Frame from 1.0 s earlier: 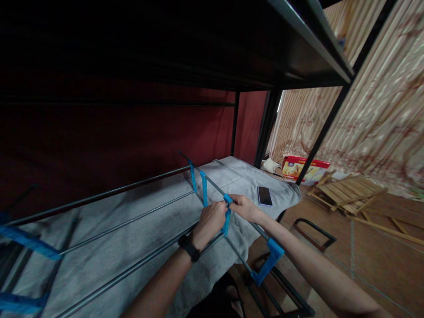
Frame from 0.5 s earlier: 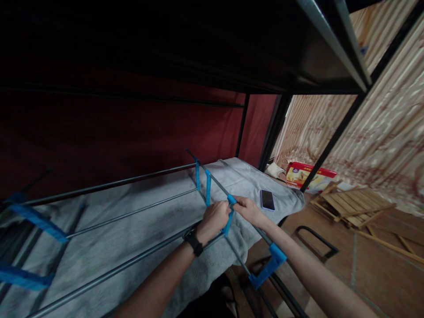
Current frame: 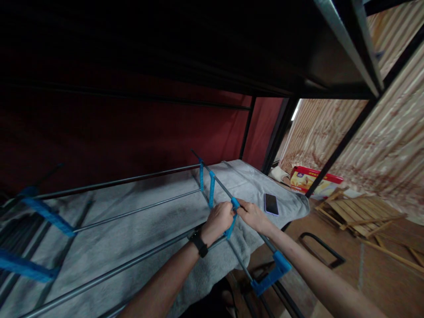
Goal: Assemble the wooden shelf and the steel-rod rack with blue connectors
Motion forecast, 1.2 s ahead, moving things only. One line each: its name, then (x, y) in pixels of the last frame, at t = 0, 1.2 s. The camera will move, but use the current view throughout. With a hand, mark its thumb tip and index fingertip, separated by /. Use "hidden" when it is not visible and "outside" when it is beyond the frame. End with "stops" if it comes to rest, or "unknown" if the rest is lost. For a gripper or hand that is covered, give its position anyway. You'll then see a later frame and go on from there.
steel-rod rack with blue connectors: (162, 230) (137, 260)
left hand: (232, 211)/(232, 213) outside
right hand: (239, 209)/(233, 211) (226, 197)/(222, 198)

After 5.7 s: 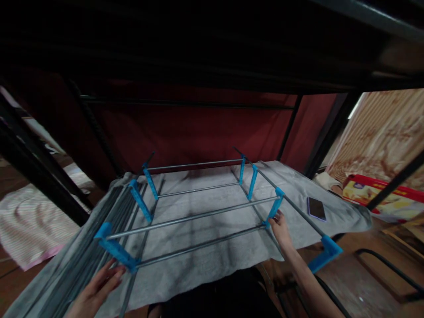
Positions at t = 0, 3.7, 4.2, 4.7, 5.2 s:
left hand: (120, 273)/(121, 260) (135, 270)/(137, 265) (134, 273)/(137, 269) (125, 266)/(122, 258) (123, 266)/(122, 259)
right hand: (270, 218)/(273, 211) (238, 254)/(235, 241) stops

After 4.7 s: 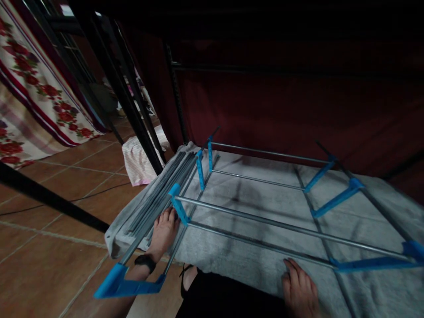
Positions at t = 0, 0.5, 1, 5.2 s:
left hand: (178, 221)/(176, 212) (176, 219)/(176, 213) (174, 215)/(174, 213) (228, 235)/(230, 231)
right hand: (286, 277)/(285, 262) (286, 276)/(284, 261) (285, 276)/(284, 262) (312, 255)/(310, 241)

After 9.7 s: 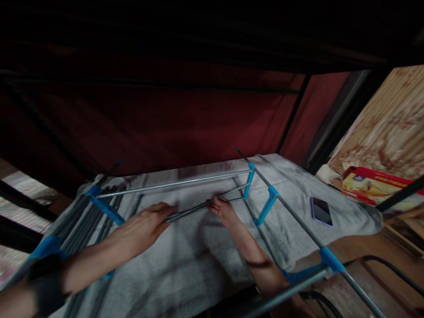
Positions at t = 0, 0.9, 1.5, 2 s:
steel-rod rack with blue connectors: (192, 234) (197, 225) (200, 221) (200, 221)
gray steel rod: (176, 216) (188, 208) (188, 199) (189, 197)
left hand: (166, 222)/(177, 212) (194, 206)/(208, 195) (195, 201)/(209, 191) (195, 198)/(209, 190)

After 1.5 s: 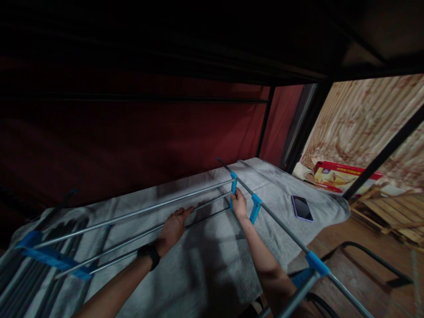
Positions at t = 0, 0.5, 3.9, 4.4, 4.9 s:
steel-rod rack with blue connectors: (185, 246) (185, 246) (171, 258) stops
left hand: (177, 224)/(193, 209) (177, 220)/(193, 207) (62, 276)/(64, 270) (70, 272)/(67, 270) (69, 272)/(74, 265)

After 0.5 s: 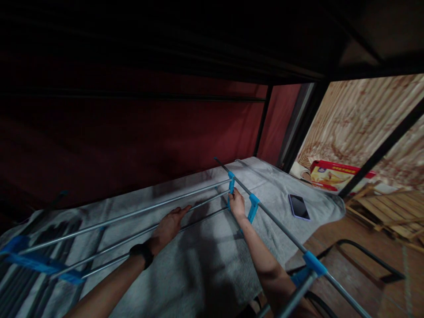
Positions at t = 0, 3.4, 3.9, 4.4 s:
steel-rod rack with blue connectors: (182, 247) (167, 260) stops
gray steel rod: (166, 222) (158, 226) (164, 225) (164, 224)
left hand: (173, 221)/(190, 208) (50, 283)/(53, 276) (60, 278)/(56, 275) (59, 279)/(65, 271)

